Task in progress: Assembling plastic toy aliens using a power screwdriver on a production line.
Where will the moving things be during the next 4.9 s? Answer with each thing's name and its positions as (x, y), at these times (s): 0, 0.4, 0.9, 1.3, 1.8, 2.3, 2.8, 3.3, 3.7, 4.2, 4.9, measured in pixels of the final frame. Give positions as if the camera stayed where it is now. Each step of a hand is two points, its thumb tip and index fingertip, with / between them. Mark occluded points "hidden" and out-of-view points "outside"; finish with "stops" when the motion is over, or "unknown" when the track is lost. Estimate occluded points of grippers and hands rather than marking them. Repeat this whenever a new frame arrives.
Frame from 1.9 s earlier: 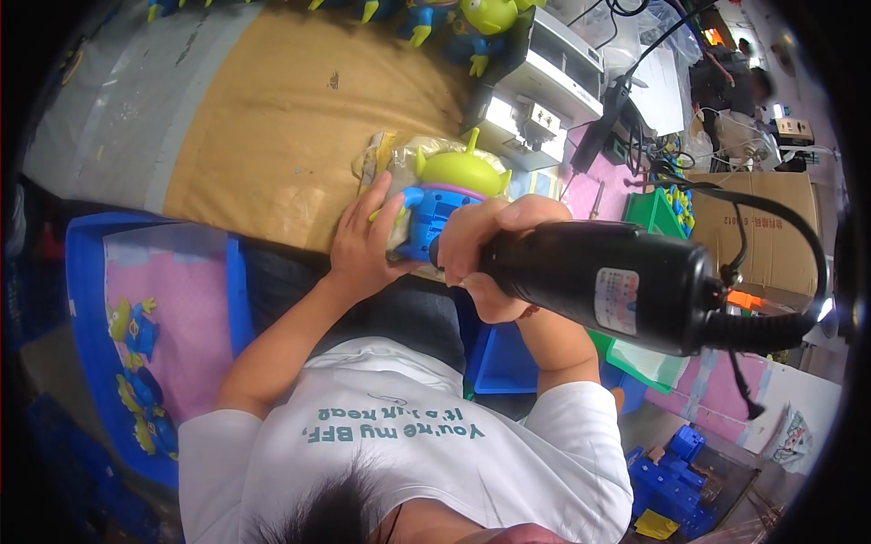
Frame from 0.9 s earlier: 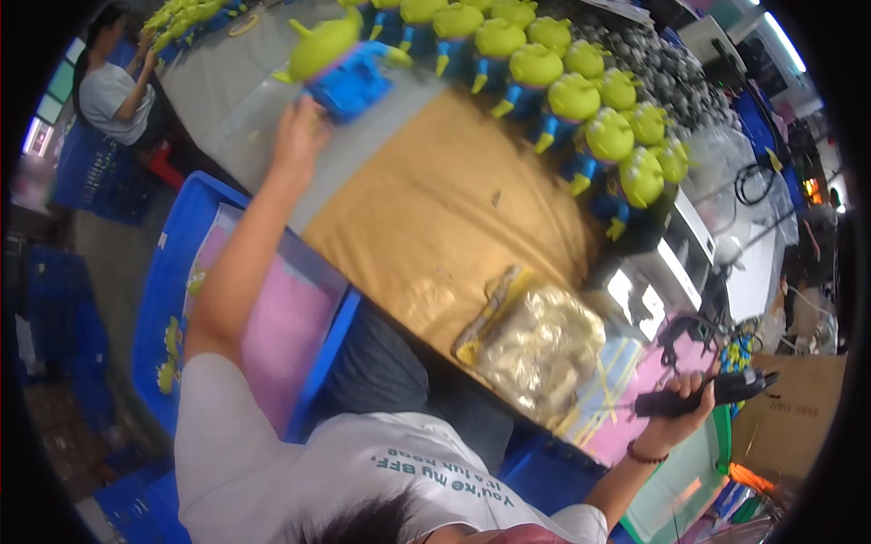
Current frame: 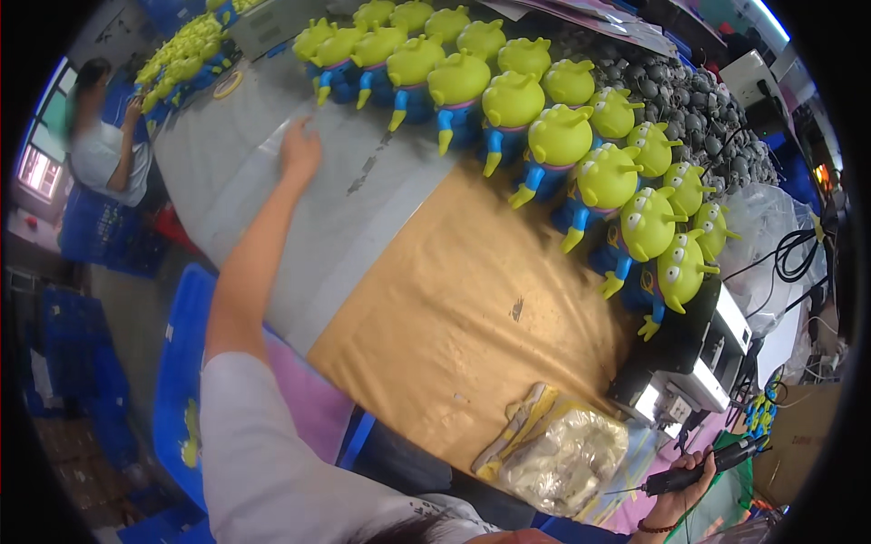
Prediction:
black power screwdriver: (701, 468) (695, 475) (693, 512) (722, 527) (775, 405) (729, 519) (682, 542) outside outside (762, 387) outside
green and blue toy alien: (217, 386) (216, 388) (233, 364) (321, 404) (571, 455) (575, 463) (572, 449) (574, 454) (578, 452) (574, 473) (574, 473)
left hand: (313, 134)/(309, 119) (251, 386)/(234, 367) (254, 373)/(208, 370) (268, 442)/(349, 411) (532, 469)/(557, 469) (543, 517)/(577, 518) (560, 497)/(585, 492) (561, 502)/(584, 493) (561, 506)/(587, 496) (604, 372)/(610, 355) (569, 380)/(579, 360)
right hand: (711, 459)/(710, 449) (711, 467)/(710, 456) (708, 506)/(711, 491) (718, 519)/(744, 499) (758, 393)/(772, 370) (708, 519)/(748, 469) (621, 526)/(678, 512) outside/(681, 526) (620, 538)/(667, 526) (746, 382)/(756, 355) outside/(721, 486)

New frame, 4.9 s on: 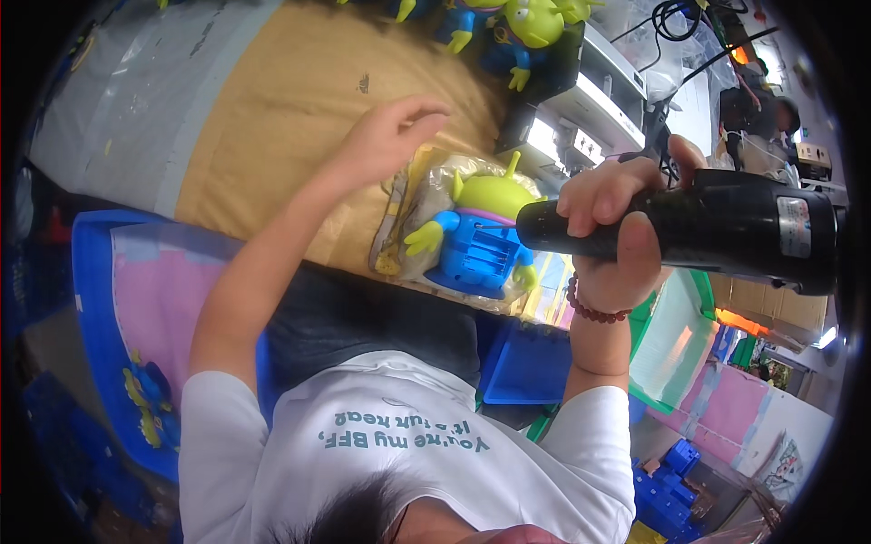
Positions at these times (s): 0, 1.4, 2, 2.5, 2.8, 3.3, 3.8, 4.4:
black power screwdriver: (687, 226) (688, 229) (684, 127) (681, 127) (701, 283) (648, 379) (715, 265) (704, 198)
left hand: (436, 125)/(445, 110) (439, 296)/(436, 212) (430, 280)/(433, 217) (432, 279)/(429, 211) (434, 277)/(427, 212) unknown
right hand: (638, 229)/(672, 115) (636, 224)/(686, 163) (654, 111)/(656, 99) (658, 114)/(664, 87) (644, 284)/(685, 204) (546, 362)/(623, 326) (692, 259)/(722, 206) (690, 192)/(695, 127)

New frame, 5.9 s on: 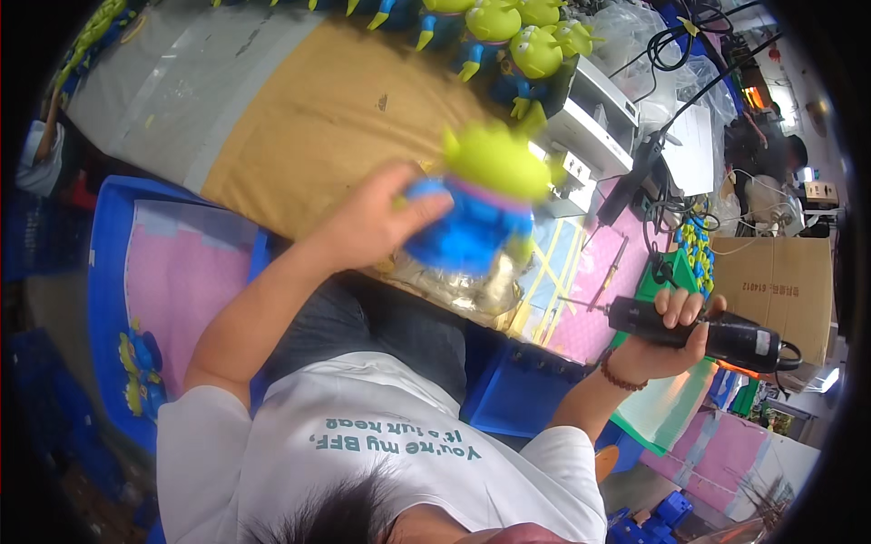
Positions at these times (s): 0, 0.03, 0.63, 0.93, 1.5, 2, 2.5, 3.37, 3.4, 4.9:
black power screwdriver: (697, 330) (696, 335) (665, 317) (665, 306) (657, 286) (714, 246) (654, 146) (631, 280) (631, 278) (664, 161)
green and blue toy alien: (479, 197) (475, 163) (500, 115) stops
green and blue toy alien: (139, 352) (139, 352) (139, 352) (139, 352) (142, 346) (140, 249) (478, 243) (476, 236) (476, 236) (474, 243)
left hand: (446, 203)/(434, 193) (438, 182)/(427, 175) (484, 170)/(472, 141) (283, 211)/(275, 185) (148, 333)/(142, 343) (127, 294)/(150, 250) (436, 241)/(480, 258) (485, 291)/(502, 274) (485, 291)/(501, 274) (429, 251)/(432, 211)
right hand: (705, 332)/(721, 296) (702, 334)/(716, 302) (669, 311)/(675, 290) (676, 290)/(668, 287) (669, 268)/(659, 264) (703, 216)/(726, 200) (631, 130)/(625, 128) (542, 276)/(604, 218) (540, 278)/(604, 218) (643, 144)/(655, 105)

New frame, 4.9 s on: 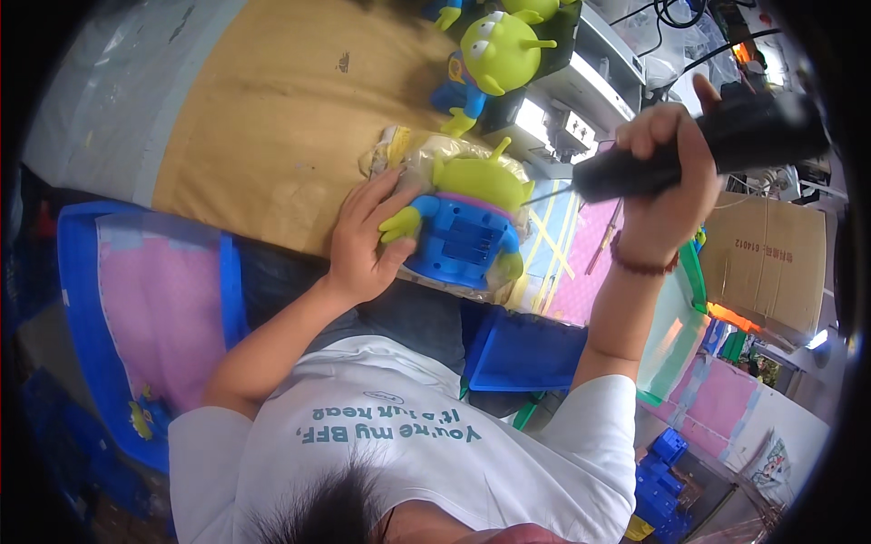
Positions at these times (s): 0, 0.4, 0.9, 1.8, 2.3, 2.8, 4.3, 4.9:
black power screwdriver: (701, 147) (672, 214) (627, 243) (730, 211) (696, 147) (685, 132) (642, 369) (691, 102)
green and blue toy alien: (467, 222) (454, 217) (447, 207) (472, 221) (483, 225) stops
left hand: (415, 237)/(414, 187) (411, 230)/(417, 188) (415, 233)/(420, 189) (417, 270)/(403, 191) stops
right hand: (683, 126)/(689, 76) (603, 206)/(674, 103) (513, 250)/(599, 160) (709, 178)/(745, 147) (662, 119)/(676, 88) (653, 109)/(654, 87) (530, 358)/(620, 317) (664, 80)/(683, 62)

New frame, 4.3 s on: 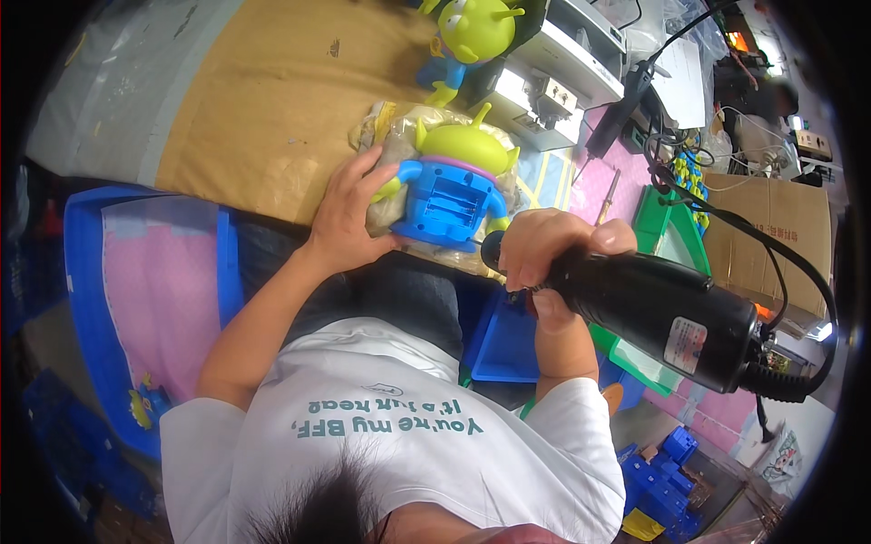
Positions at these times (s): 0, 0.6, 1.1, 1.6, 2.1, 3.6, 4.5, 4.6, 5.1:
black power screwdriver: (633, 302) (661, 53) (661, 198) (589, 264) (600, 258) (635, 199) (706, 122) (687, 81) (681, 130)
green and blue toy alien: (455, 185) (456, 183) (448, 181) (442, 179) (443, 179) (410, 6) stops
green and blue toy alien: (148, 405) (148, 405) (148, 405) (148, 405) (148, 405) (150, 408) (173, 226) (297, 192) (452, 184)
left hand: (405, 234)/(392, 166) (407, 235)/(390, 165) (406, 236)/(394, 167) (408, 235)/(398, 167) (421, 184)/(398, 167) (152, 386)/(141, 413) (135, 264)/(197, 206) (220, 234)/(329, 175) (347, 250)/(378, 247)
right hand: (510, 302)/(596, 236) (630, 34)/(649, 19) (613, 206)/(653, 91) (453, 274)/(527, 183) (481, 271)/(544, 162) (644, 179)/(637, 153) (679, 84)/(702, 77) (654, 49)/(669, 42) (669, 114)/(671, 53)

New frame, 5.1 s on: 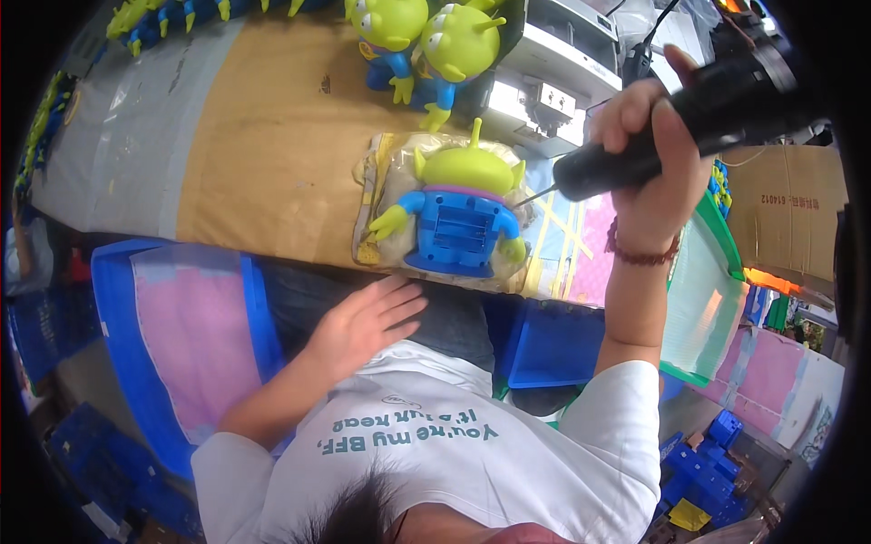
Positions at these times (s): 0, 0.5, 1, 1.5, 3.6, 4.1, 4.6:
black power screwdriver: (680, 129) (648, 205) (646, 228) (708, 151) (597, 212) (587, 184) (577, 222)
pink divider sheet with taped edges: (197, 340) (195, 344) (195, 347) (173, 346) hidden outside hidden
left hand: (366, 284)/(398, 276) (238, 339)/(216, 319) (258, 359)/(243, 340) (209, 383)/(199, 365) unknown
right hand: (664, 116)/(659, 41) (550, 209)/(604, 122) (543, 235)/(612, 156) (631, 137)/(675, 83) (481, 259)/(498, 188) (466, 238)/(496, 116) (477, 264)/(483, 185)

